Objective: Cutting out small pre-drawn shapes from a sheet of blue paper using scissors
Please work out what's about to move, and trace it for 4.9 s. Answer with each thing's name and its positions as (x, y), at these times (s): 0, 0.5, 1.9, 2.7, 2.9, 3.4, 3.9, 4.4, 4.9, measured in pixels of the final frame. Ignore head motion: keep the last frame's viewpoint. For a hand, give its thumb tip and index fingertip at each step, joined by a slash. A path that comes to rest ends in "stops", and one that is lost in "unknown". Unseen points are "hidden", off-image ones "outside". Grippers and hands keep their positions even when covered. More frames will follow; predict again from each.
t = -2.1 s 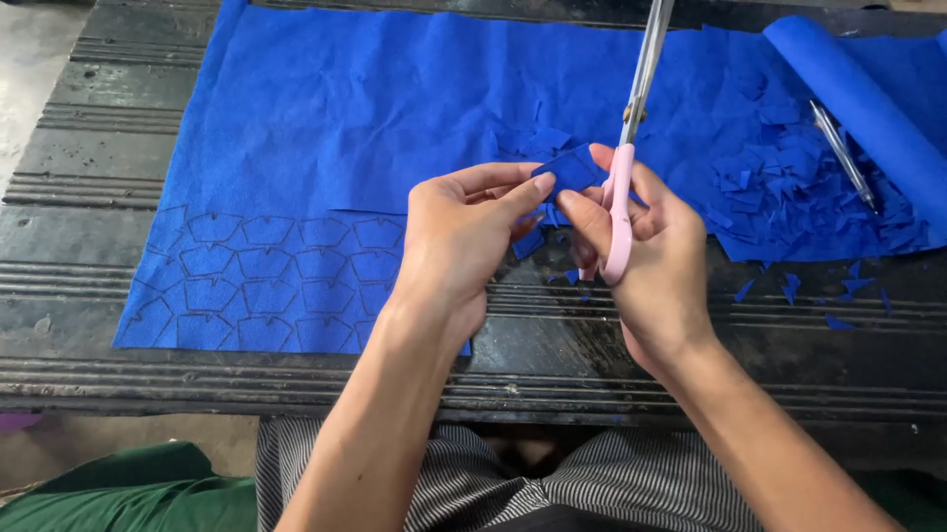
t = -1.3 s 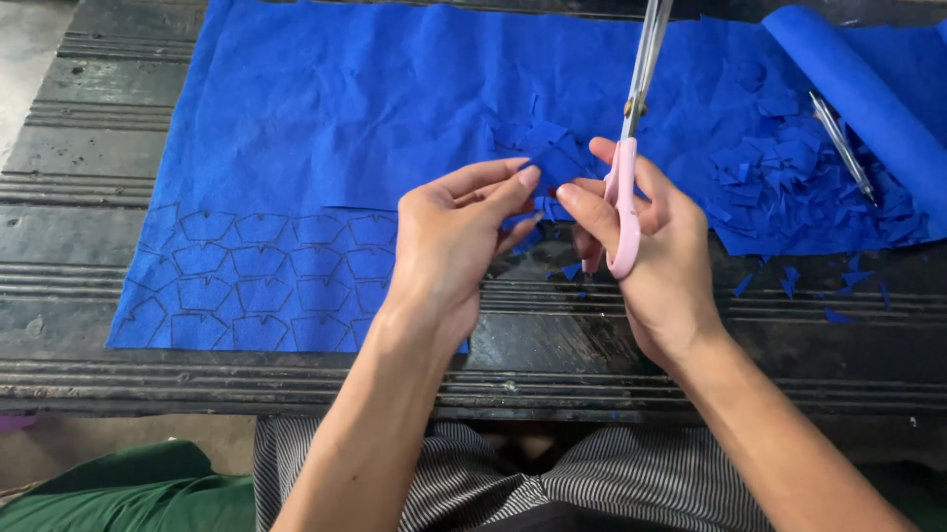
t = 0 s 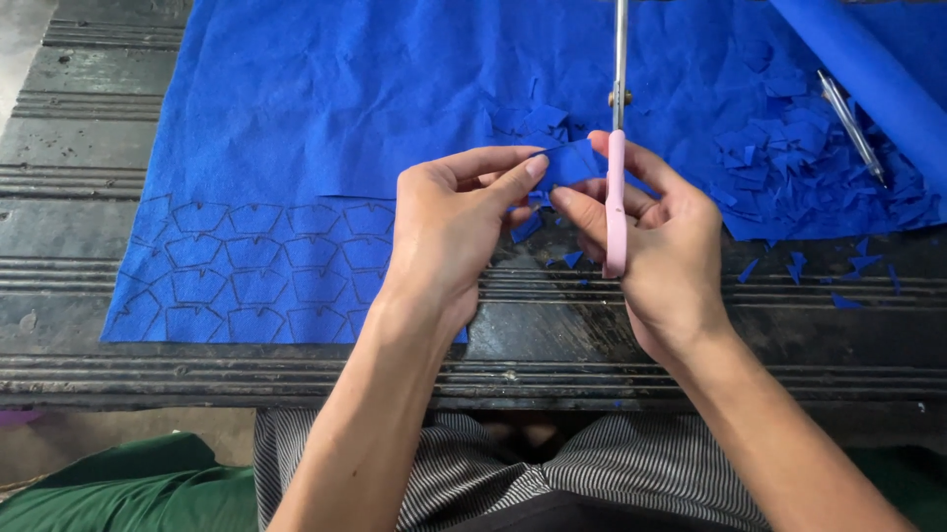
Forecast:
pink-handled scissors: (618, 106) (623, 100) (577, 217) (579, 218) (578, 221) (576, 222) (589, 218) (600, 216) (587, 218)
small blue paper piece: (570, 163) (571, 169) (534, 123) (537, 126) (536, 127) (533, 129) (513, 163) hidden hidden
left hand: (545, 161)/(546, 154) (549, 161)/(561, 152) (547, 133)/(518, 134) (551, 136)/(517, 140) (550, 138)/(520, 140) (551, 140)/(518, 142) (515, 162)/(510, 166) (472, 184)/(494, 168) (508, 227)/(507, 210)
right hand: (559, 196)/(589, 139) (565, 190)/(599, 133) (610, 297)/(541, 267) (611, 292)/(548, 274) (603, 294)/(549, 278) (584, 289)/(550, 287) (587, 285)/(562, 277) (591, 272)/(570, 271) (569, 277)/(558, 274)

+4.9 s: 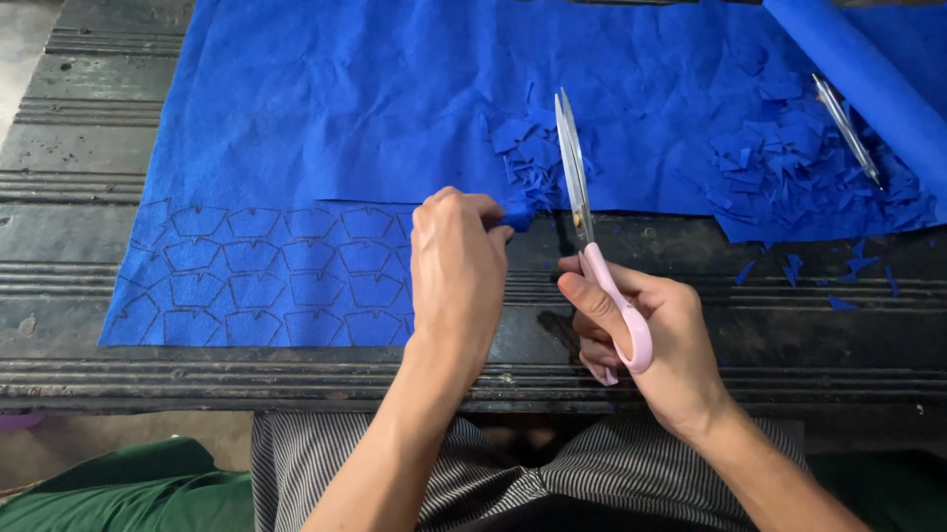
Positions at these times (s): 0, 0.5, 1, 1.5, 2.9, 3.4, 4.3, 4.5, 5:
pink-handled scissors: (582, 222) (577, 207) (645, 129) (619, 136) (571, 206) (571, 206) (569, 210) (575, 207) (561, 225)
small blue paper piece: (513, 216) (527, 159) (556, 229) (519, 130) (531, 129) (530, 128) (526, 131) (521, 133) (492, 109)
left hand: (504, 232)/(503, 214) (526, 196)/(480, 96) (528, 228)/(529, 168) (528, 136)/(510, 126) (541, 140)/(512, 152) (541, 139)/(512, 151) (537, 139)/(512, 149) (534, 140)/(504, 149) (504, 134)/(488, 126)
right hand: (564, 281)/(554, 278) (558, 280)/(546, 257) (579, 212)/(609, 161) (576, 204)/(566, 199) (586, 270)/(527, 248) (585, 271)/(535, 265) (567, 276)/(538, 274) (564, 270)/(542, 267) (565, 291)/(522, 273)

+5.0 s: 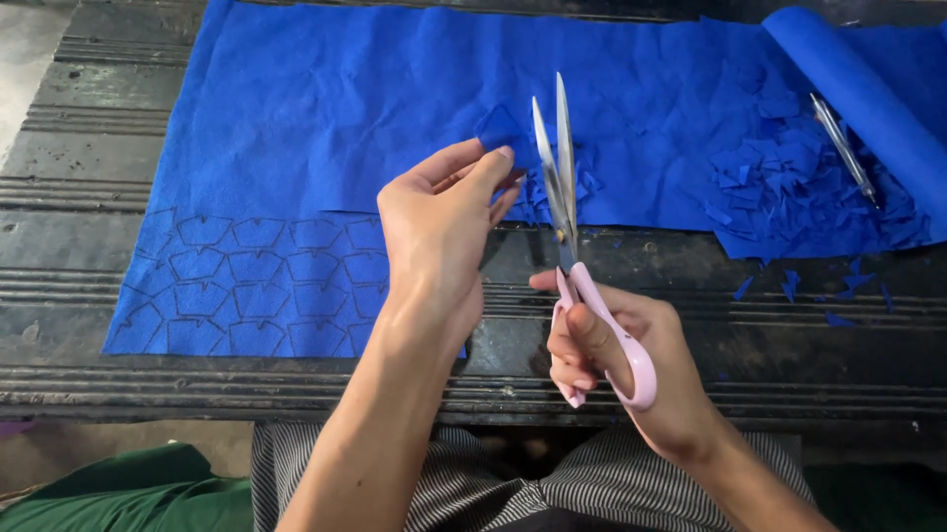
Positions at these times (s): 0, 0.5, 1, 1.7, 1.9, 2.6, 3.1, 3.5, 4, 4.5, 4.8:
small blue paper piece: (500, 130) (522, 139) (524, 141) (525, 138) (526, 139) (519, 155) (524, 161) (526, 159) (526, 164) (520, 165) (517, 169)
left hand: (510, 150)/(493, 141) (525, 147)/(518, 155) (532, 153)/(527, 160) (533, 146)/(527, 155) (536, 144)/(530, 158) (522, 155)/(520, 164) (529, 171)/(530, 179) (531, 166)/(525, 174) (532, 172)/(532, 187) stops
right hand: (569, 307)/(525, 286) (569, 307)/(525, 288) (570, 305)/(528, 289) (570, 311)/(538, 298) (568, 311)/(541, 304) (578, 309)/(529, 292) (562, 309)/(526, 299) (574, 312)/(525, 296) (572, 307)/(528, 297) (561, 313)/(527, 305) (567, 326)/(523, 300)

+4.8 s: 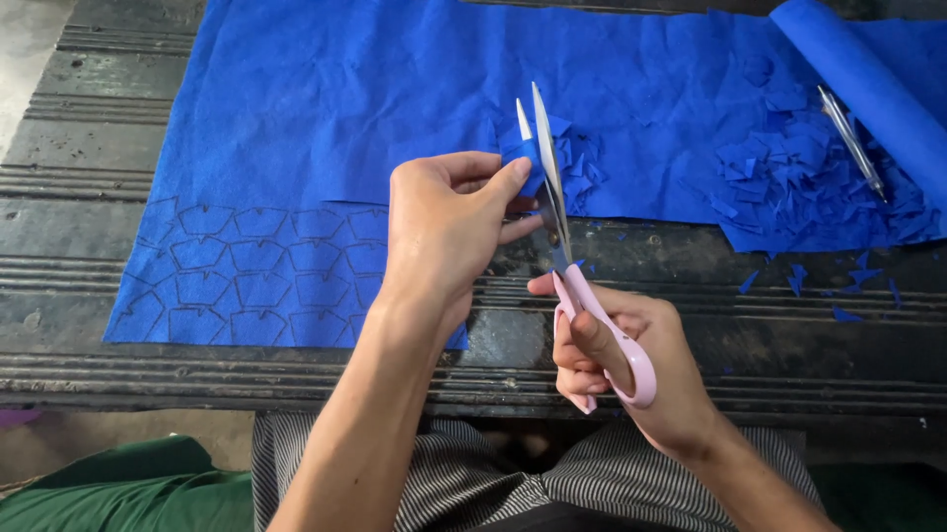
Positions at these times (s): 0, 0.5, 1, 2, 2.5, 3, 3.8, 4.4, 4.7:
pink-handled scissors: (558, 242) (558, 245) (560, 245) (569, 243) (569, 245) (573, 234) (575, 221) (569, 239) (569, 233)
small blue paper piece: (521, 158) (522, 165) (523, 165) (531, 169) (533, 172) (530, 175) (507, 135) (523, 131) (534, 137)
left hand: (532, 158)/(537, 178) (533, 167)/(535, 180) (533, 165)/(538, 183) (539, 169)/(547, 194) (541, 174)/(549, 192) (535, 166)/(538, 183) (513, 143)/(497, 134) (517, 144)/(509, 137) (534, 148)/(524, 148)
right hand: (569, 314)/(526, 291) (570, 314)/(533, 306) (564, 315)/(536, 306) (577, 324)/(540, 295) (572, 319)/(544, 303) (576, 304)/(548, 287) (585, 286)/(541, 269) (594, 313)/(532, 289) (596, 306)/(531, 281)

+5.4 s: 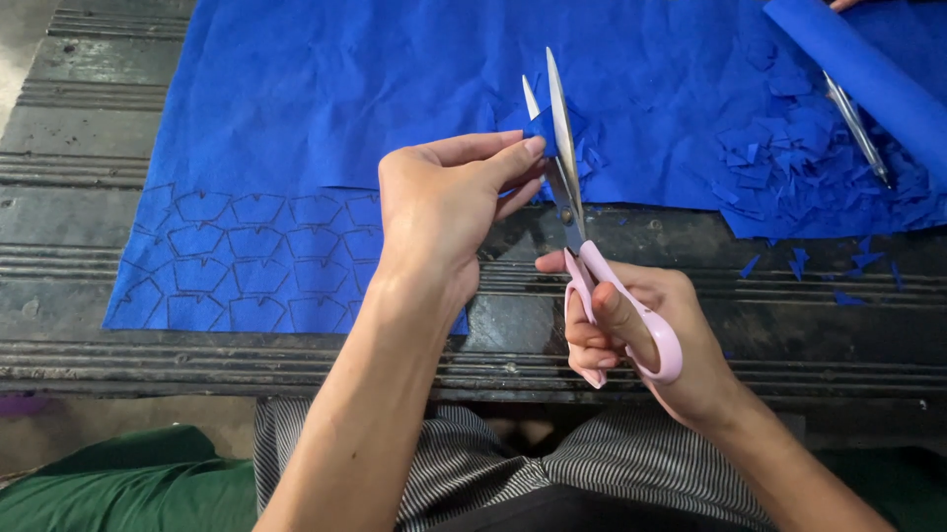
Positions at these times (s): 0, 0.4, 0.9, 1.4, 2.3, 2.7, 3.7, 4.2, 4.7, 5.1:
pink-handled scissors: (571, 220) (573, 222) (574, 223) (567, 226) (570, 220) (569, 224) (637, 75) (616, 74) (608, 83) (622, 63)
small blue paper piece: (540, 133) (542, 133) (542, 134) (521, 110) (537, 134) (536, 136) (551, 130) (564, 145) (547, 134) (553, 137)
left hand: (543, 142)/(532, 143) (544, 143)/(534, 142) (545, 143)/(535, 144) (510, 110)/(510, 108) (540, 131)/(527, 128) (539, 135)/(526, 131) (535, 144)/(526, 141) (548, 147)/(551, 154) (542, 113)/(549, 123) (537, 123)/(544, 130)
right hand: (598, 292)/(534, 269) (597, 291)/(546, 278) (588, 291)/(549, 284) (593, 296)/(530, 278) (594, 296)/(537, 274) (590, 292)/(545, 285) (569, 162)/(584, 122) (560, 168)/(572, 122) (564, 180)/(570, 146) (579, 169)/(603, 115)

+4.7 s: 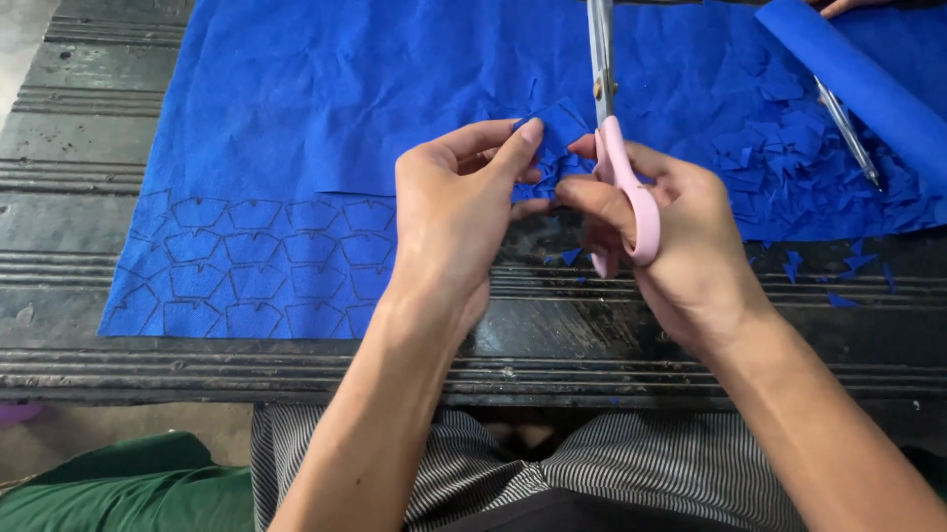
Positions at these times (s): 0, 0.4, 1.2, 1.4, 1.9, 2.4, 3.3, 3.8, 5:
pink-handled scissors: (604, 92) (618, 72) (590, 190) (572, 211) (572, 211) (573, 213) (570, 216) (572, 219) (615, 200)
small blue paper piece: (545, 142) (550, 144) (507, 107) (510, 112) (521, 124) (524, 126) (521, 127) (519, 126) hidden
left hand: (539, 121)/(546, 131) (534, 130)/(541, 137) (533, 114)/(505, 120) (533, 120)/(515, 139) (544, 131)/(521, 143) (549, 133)/(536, 145) (545, 136)/(524, 143) (539, 137)/(522, 143) (430, 157)/(462, 145)
right hand: (561, 187)/(567, 153) (575, 176)/(599, 122) (600, 271)/(571, 268) (603, 289)/(534, 270) (606, 286)/(538, 264) (601, 281)/(547, 275) (587, 284)/(548, 277) (581, 283)/(551, 281) (593, 260)/(585, 253)

